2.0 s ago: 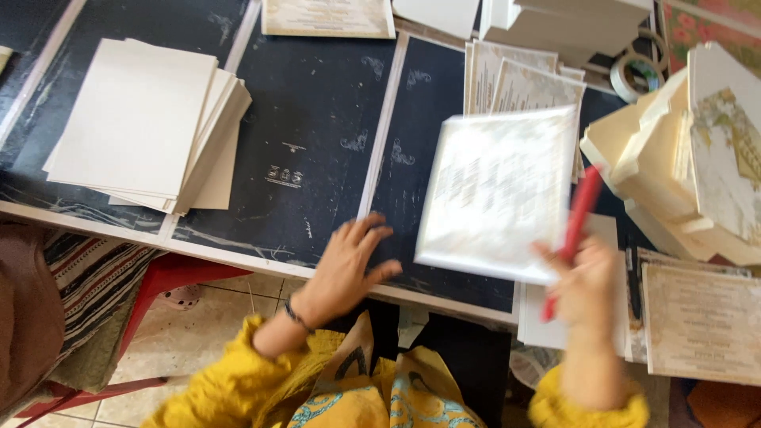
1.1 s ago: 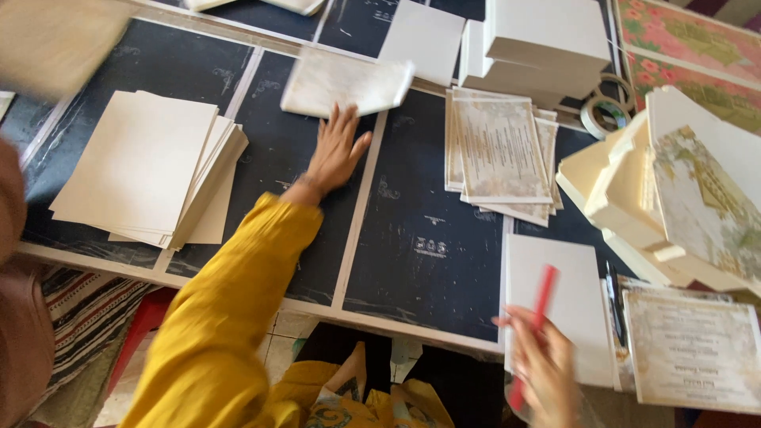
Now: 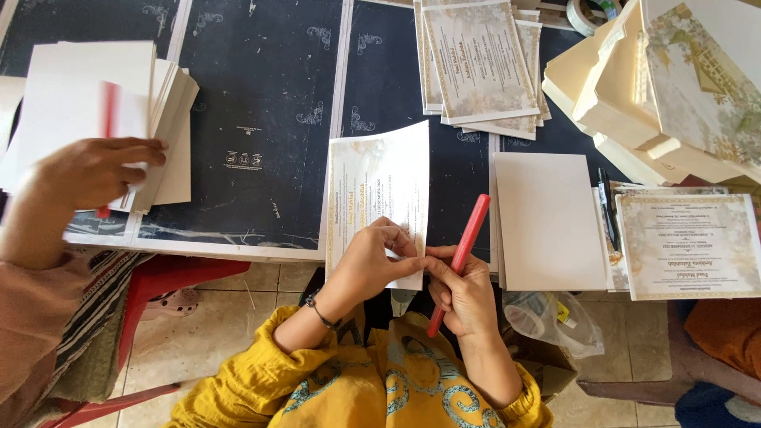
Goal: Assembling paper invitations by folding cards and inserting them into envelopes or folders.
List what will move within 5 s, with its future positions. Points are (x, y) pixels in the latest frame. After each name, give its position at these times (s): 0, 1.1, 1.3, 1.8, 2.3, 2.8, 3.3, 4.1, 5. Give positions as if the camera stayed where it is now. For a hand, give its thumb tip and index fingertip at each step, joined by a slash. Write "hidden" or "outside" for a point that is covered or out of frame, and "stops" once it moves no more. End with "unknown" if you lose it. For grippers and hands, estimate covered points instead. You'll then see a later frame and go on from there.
red folding stick: (459, 264) (616, 225) (628, 227) (611, 262) (482, 231) (469, 213) (467, 212) (453, 211) (362, 156)
printed folded invitation card: (378, 202) (351, 203) (351, 203) (351, 203) (353, 203) (351, 201) (344, 200) (389, 192) (389, 199)
white insert board: (551, 221) (551, 221) (550, 217) (467, 190) (378, 201) (391, 194) (403, 194) hidden hidden
left hand: (425, 265)/(411, 260) (227, 229)/(222, 234) (242, 223)/(239, 223) (339, 241)/(345, 224) (346, 259)/(349, 235) (345, 258)/(350, 232) (350, 263)/(359, 253) (393, 243)/(396, 210) (401, 306)/(427, 279)
right hand: (426, 261)/(425, 253) (568, 238)/(607, 249) (574, 242)/(608, 251) (563, 248)/(592, 234) (448, 235)/(466, 219) (442, 237)/(463, 224) (441, 237)/(459, 226) (429, 238)/(449, 222) (381, 168)/(354, 152)

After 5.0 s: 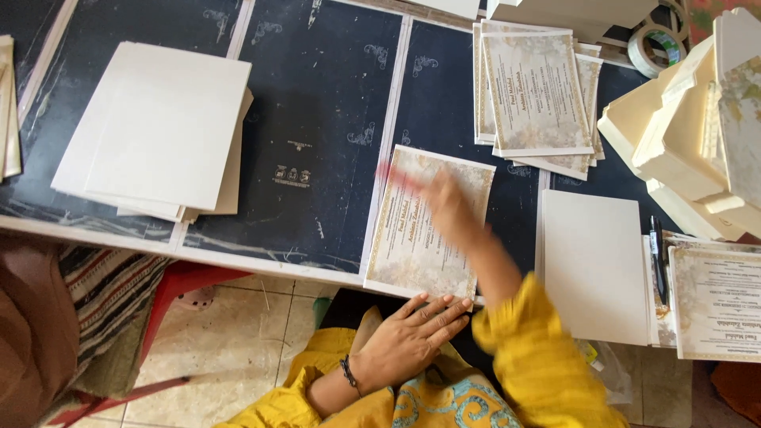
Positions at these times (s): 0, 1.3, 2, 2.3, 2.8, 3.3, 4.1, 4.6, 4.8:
red folding stick: (410, 184) (586, 222) (519, 235) (518, 233) (517, 237) (526, 254) (520, 265) (513, 255) (509, 257)
printed folded invitation card: (428, 226) (496, 163) (530, 98) stops
printed folded invitation card: hidden hidden hidden outside outside (411, 210) (387, 210) (448, 231) (434, 243)
left hand: (439, 342)/(468, 318) (396, 271)/(388, 250) (365, 104)/(328, 68) (305, 10)/outside (330, 12)/(281, 1) (308, 230)/(326, 217) (447, 261)/(438, 238) (439, 295)/(448, 297) (363, 275)/(365, 274)
right hand: (427, 197)/(403, 180) (540, 225)/(560, 211) (498, 246)/(527, 237) (497, 243)/(527, 235) (493, 241)/(523, 236) (528, 232)/(502, 229) (495, 262)/(495, 246) (488, 266)/(494, 254) (488, 282)/(502, 267)

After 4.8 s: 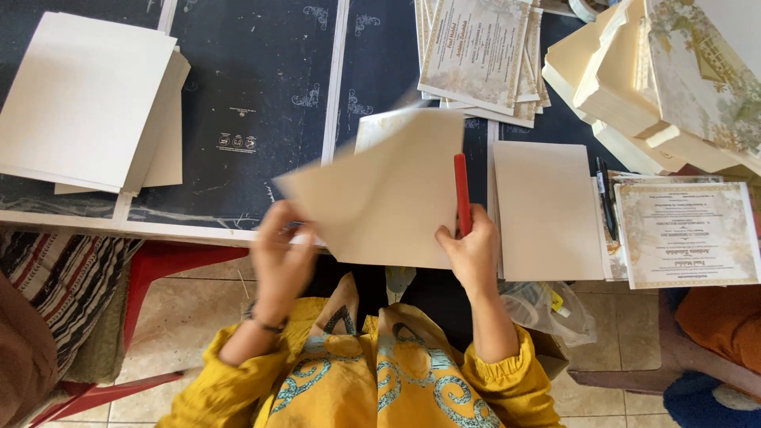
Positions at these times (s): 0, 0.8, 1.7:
red folding stick: (463, 204) (625, 208) (668, 204)
printed folded invitation card: (380, 190) (357, 183) (350, 169)
white insert board: (548, 210) (548, 210) (570, 203)
left hand: (313, 228)/(313, 226) (323, 255)/(329, 271) (362, 227)/(359, 207)
right hand: (443, 231)/(456, 215) (581, 230)/(605, 240) (608, 224)/(640, 237)

